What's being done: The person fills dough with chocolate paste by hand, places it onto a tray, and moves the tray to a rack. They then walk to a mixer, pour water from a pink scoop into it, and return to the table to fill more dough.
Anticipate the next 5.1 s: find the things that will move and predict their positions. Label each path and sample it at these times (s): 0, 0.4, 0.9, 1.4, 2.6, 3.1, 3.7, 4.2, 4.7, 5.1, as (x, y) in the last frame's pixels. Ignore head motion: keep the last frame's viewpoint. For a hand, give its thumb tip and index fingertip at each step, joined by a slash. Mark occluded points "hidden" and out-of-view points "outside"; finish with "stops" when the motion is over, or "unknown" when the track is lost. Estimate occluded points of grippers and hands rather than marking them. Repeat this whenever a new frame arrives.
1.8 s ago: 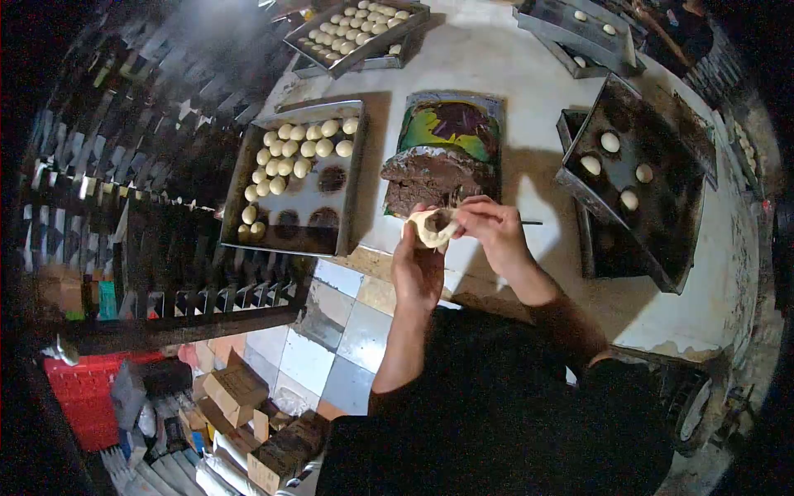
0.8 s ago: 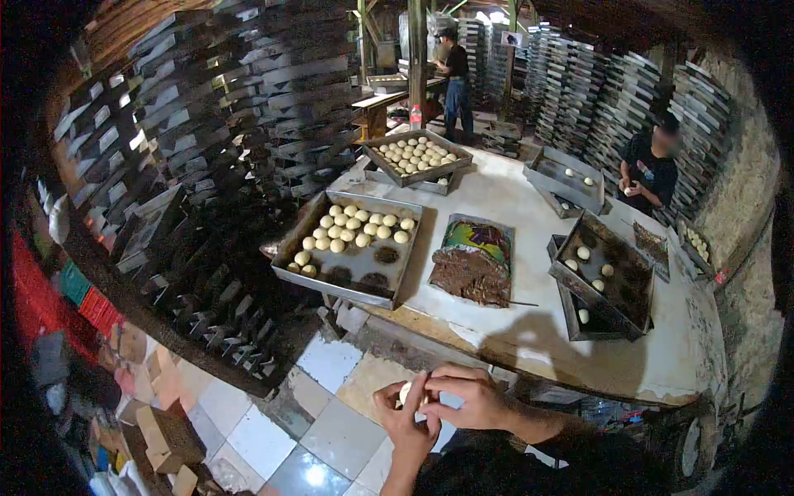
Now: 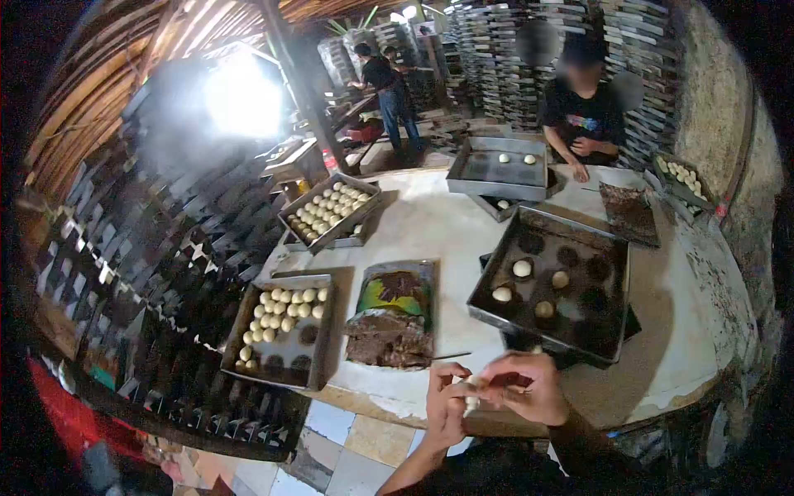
pale dough ball: (469, 392) (506, 355) (529, 363) hidden (592, 297) stops
pale dough ball: (288, 324) (288, 324) hidden hidden (309, 334) (298, 327) (378, 334) (436, 348) (332, 444) (333, 455)
left hand: (463, 400)/(473, 385) (561, 330)/(536, 295) (562, 362)/(559, 355) (445, 362)/(439, 353) (316, 328)/(312, 328) (309, 315)/(307, 316) (371, 332)/(377, 324) (437, 356)/(433, 343) (339, 446)/(336, 426) (331, 451)/(346, 449)
right hand: (484, 393)/(486, 381) (541, 338)/(545, 330) (548, 339)/(543, 324) (580, 310)/(583, 288) (494, 331)/(497, 327) (411, 335)/(416, 333) (383, 339)/(385, 318) (449, 364)/(448, 345) (335, 436)/(339, 432) (330, 437)/(332, 435)

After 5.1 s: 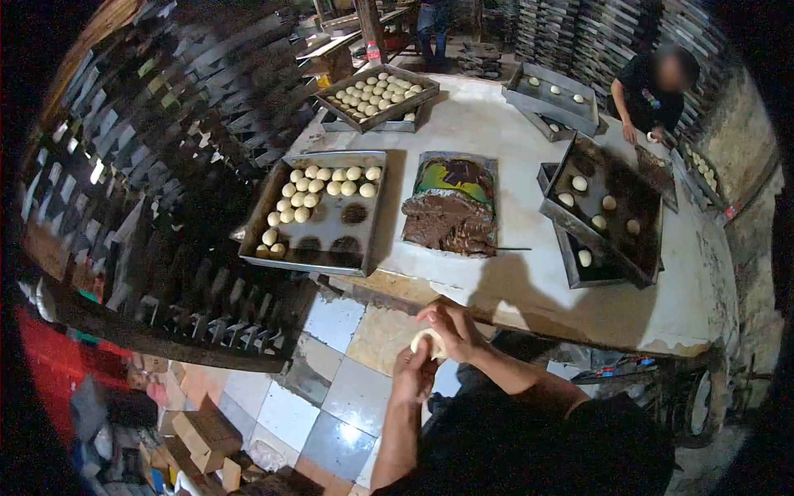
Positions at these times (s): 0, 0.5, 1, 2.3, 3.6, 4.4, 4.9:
pale dough ball: (428, 343) (426, 268) (461, 224) (367, 335) (408, 271) (458, 236) (444, 229)
thin metal fork: (506, 249) (503, 250) (501, 252) (502, 252) (503, 235) (472, 252) (506, 253)
left hand: (423, 339)/(437, 337) (412, 266)/(422, 259) (455, 220)/(459, 219) (354, 336)/(360, 323) (398, 266)/(401, 260) (438, 233)/(448, 230) (453, 238)/(433, 221)
right hand: (432, 318)/(423, 318) (521, 258)/(518, 239) (517, 249)/(516, 244) (512, 253)/(514, 247) (514, 233)/(510, 228) (496, 247)/(482, 232) (456, 240)/(458, 225)

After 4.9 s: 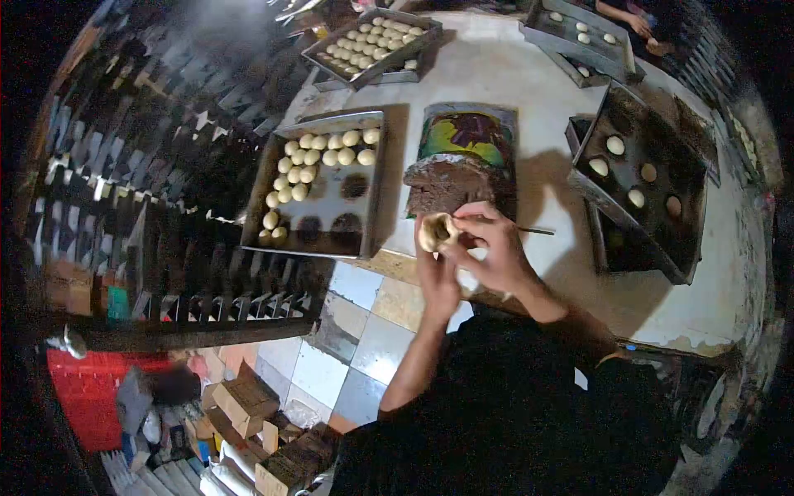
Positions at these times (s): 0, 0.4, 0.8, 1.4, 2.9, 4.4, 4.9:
pale dough ball: (437, 232) (372, 346) (394, 382) (545, 325) hidden (668, 235) (668, 235)
pale dough ball: (346, 156) (346, 156) (346, 156) (346, 156) (346, 156) (434, 324) (407, 284)
left hand: (447, 244)/(425, 218) (351, 392)/(351, 351) (390, 419)/(358, 408) (609, 367)/(588, 322) (342, 168)/(335, 174) (417, 345)/(435, 340) (385, 287)/(396, 275)
right hand: (450, 248)/(454, 226) (369, 385)/(360, 367) (375, 436)/(365, 421) (598, 368)/(610, 356) (614, 188)/(620, 175) (421, 316)/(415, 310) (530, 239)/(520, 226)

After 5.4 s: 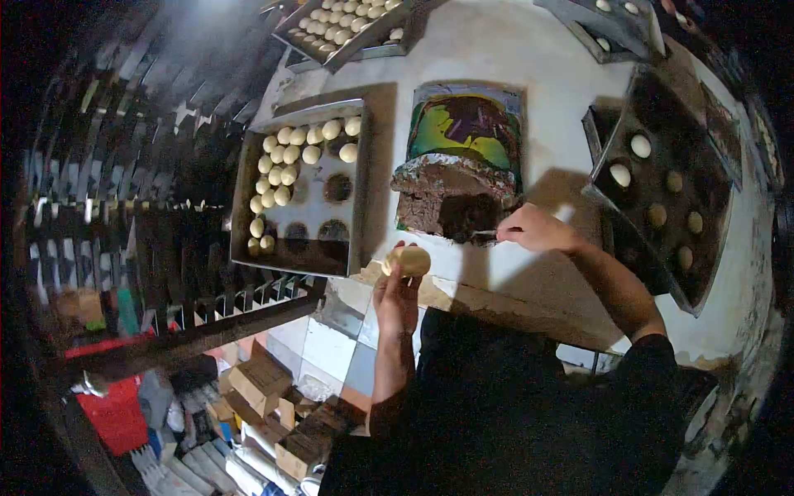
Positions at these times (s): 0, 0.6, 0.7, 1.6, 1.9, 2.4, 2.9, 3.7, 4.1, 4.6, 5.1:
pale dough ball: (408, 262) (426, 249) (421, 264) (366, 417) (512, 379) (643, 228) (701, 160) (682, 151) stops
pale dough ball: (283, 195) (283, 195) (283, 195) (283, 195) (283, 195) hidden hidden (281, 194) (425, 234) (528, 339) (393, 397)
thin metal fork: (489, 233) (505, 225) (531, 236) stops
left hand: (394, 264)/(402, 248) (397, 264)/(415, 242) (392, 289)/(399, 259) (378, 451)/(361, 420) (523, 426)/(527, 399) (680, 232)/(668, 229) (674, 228)/(671, 197) (290, 199)/(280, 205) (425, 247)/(404, 215) (526, 353)/(511, 306) (392, 392)/(407, 378)
right hand: (506, 235)/(505, 238) (491, 255)/(495, 239) (435, 294)/(444, 274) (372, 450)/(363, 443) (540, 409)/(547, 403) (690, 246)/(690, 231) (703, 160)/(701, 150) (560, 202)/(557, 183) (476, 246)/(468, 232) (537, 327)/(530, 311) (389, 382)/(388, 367)

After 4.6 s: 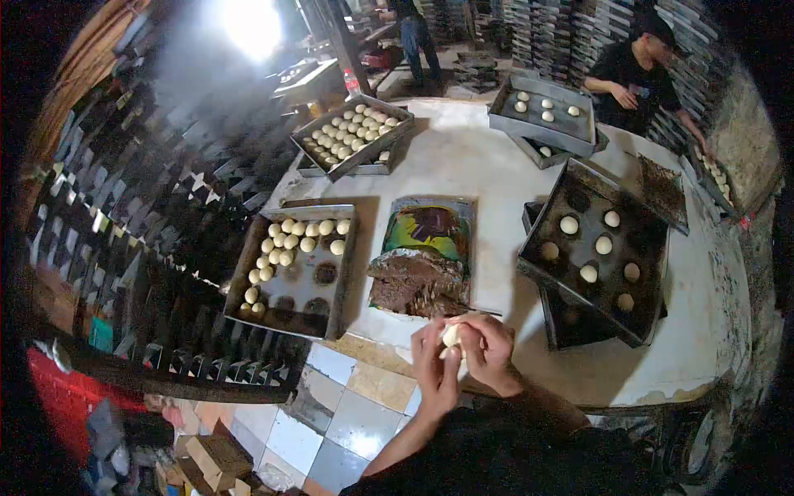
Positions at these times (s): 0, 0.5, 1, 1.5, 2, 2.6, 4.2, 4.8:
pale dough ball: (452, 335) (353, 424) (350, 376) (383, 311) (393, 300) (281, 413) (595, 283) (636, 227)
thin metal fork: (478, 311) (478, 311) (458, 305) (446, 310) (472, 301) (479, 311) stops
left hand: (453, 348)/(439, 316) (352, 423)/(367, 414) (342, 376)/(356, 365) (373, 312)/(377, 303) (375, 300)/(389, 292) (293, 426)/(281, 387) (590, 299)/(587, 286) (444, 294)/(437, 287)
right hand: (459, 329)/(452, 318) (350, 405)/(350, 397) (473, 315)/(464, 298) (455, 306)/(454, 308) (474, 307)/(466, 293) (295, 418)/(289, 405) (612, 280)/(611, 263) (630, 239)/(633, 220)

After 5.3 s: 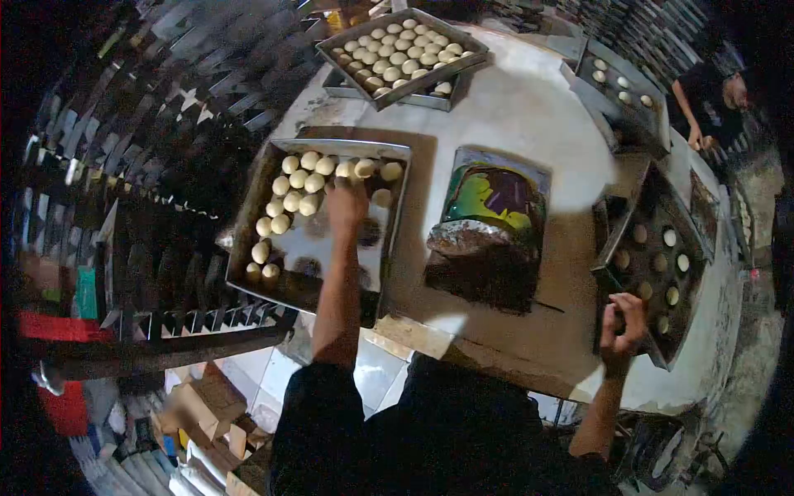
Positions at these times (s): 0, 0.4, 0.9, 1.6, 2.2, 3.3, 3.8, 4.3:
pale dough ball: (344, 185) (566, 309) (519, 360) (428, 370) (455, 310) (381, 470) (470, 457) (642, 357)
thin metal fork: (541, 305) (541, 305) (541, 305) (530, 294) (506, 301) (542, 304) stops
left hand: (359, 184)/(346, 179) (579, 330)/(569, 281) (554, 390)/(549, 365) (425, 387)/(430, 366) (454, 308)/(456, 294) outside/(380, 477) (463, 489)/(486, 460) (690, 362)/(684, 327)
right hand: (613, 310)/(615, 299) (576, 334)/(584, 301) (542, 358)/(534, 347) (547, 312)/(540, 298) (526, 309)/(518, 306) (392, 495)/(390, 484) (499, 483)/(509, 473) (666, 357)/(672, 347)

